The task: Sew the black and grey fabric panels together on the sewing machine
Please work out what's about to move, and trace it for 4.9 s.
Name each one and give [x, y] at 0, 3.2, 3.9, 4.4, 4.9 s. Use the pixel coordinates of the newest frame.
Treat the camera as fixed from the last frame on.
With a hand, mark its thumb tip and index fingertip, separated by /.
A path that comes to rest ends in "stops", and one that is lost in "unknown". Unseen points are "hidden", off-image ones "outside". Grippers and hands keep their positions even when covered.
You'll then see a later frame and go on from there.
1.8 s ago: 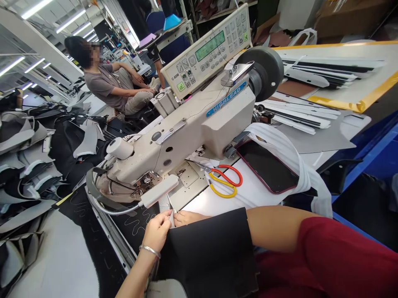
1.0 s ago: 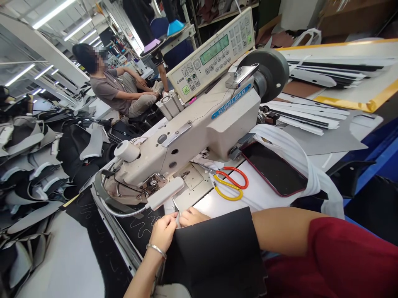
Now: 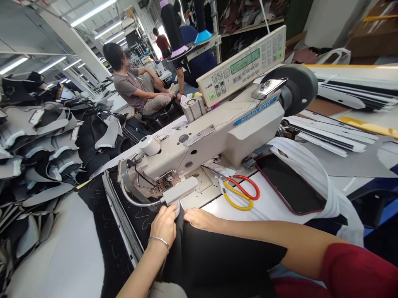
black and grey fabric panels: [175, 252] [149, 243] [128, 239] stops
right hand: [187, 220]/[185, 221] [189, 244]/[188, 243] [184, 241]/[182, 235] [181, 232]/[180, 228] [176, 257]/[174, 257]

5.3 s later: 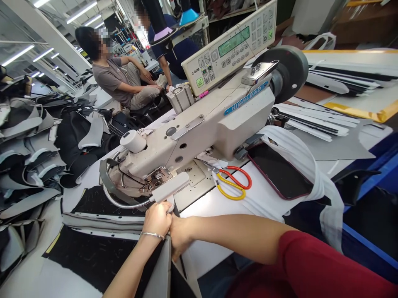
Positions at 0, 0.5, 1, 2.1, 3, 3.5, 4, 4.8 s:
black and grey fabric panels: [118, 240] [120, 243] [118, 241] [118, 238] [115, 235] [113, 233] [113, 233] [108, 235]
left hand: [165, 215]/[174, 212] [169, 218]/[176, 214] [169, 207]/[174, 203] [172, 219]/[174, 212] [171, 211]/[170, 198] [167, 213]/[171, 202] [168, 213]/[171, 202] [171, 207]/[172, 199]
right hand: [174, 263]/[171, 251] [177, 246]/[180, 248] [176, 233]/[178, 234] [182, 254]/[180, 243] [184, 233]/[186, 233] [187, 234]/[190, 234] unknown

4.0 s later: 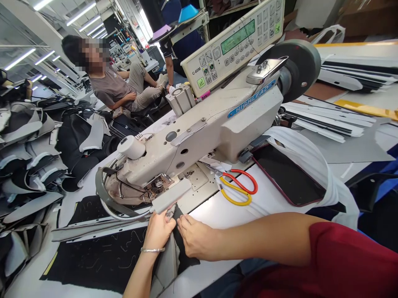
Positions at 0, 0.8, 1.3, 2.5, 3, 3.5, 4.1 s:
black and grey fabric panels: [113, 242] [107, 243] [107, 242] [108, 241] [106, 243] [103, 239] [103, 243]
left hand: [169, 219]/[173, 207] [173, 212]/[174, 203] [171, 210]/[172, 204] stops

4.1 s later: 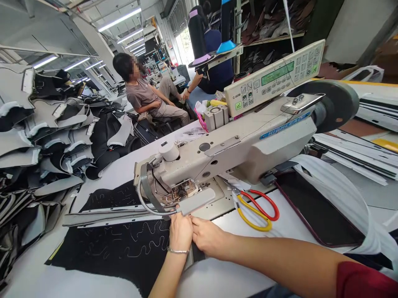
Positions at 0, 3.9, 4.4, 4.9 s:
left hand: [185, 215]/[185, 208] [183, 213]/[187, 212] [184, 212]/[187, 207] [181, 239]/[183, 225]
right hand: [193, 239]/[192, 236] [190, 238]/[187, 233] [191, 240]/[184, 233] [196, 256]/[191, 247]

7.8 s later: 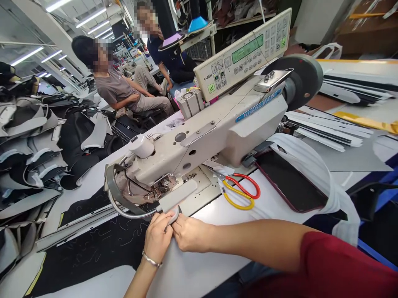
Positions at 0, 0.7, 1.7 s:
black and grey fabric panels: [96, 238] [91, 231] [82, 230]
left hand: [166, 223]/[177, 216] [169, 214]/[174, 209] [164, 204]/[171, 206]

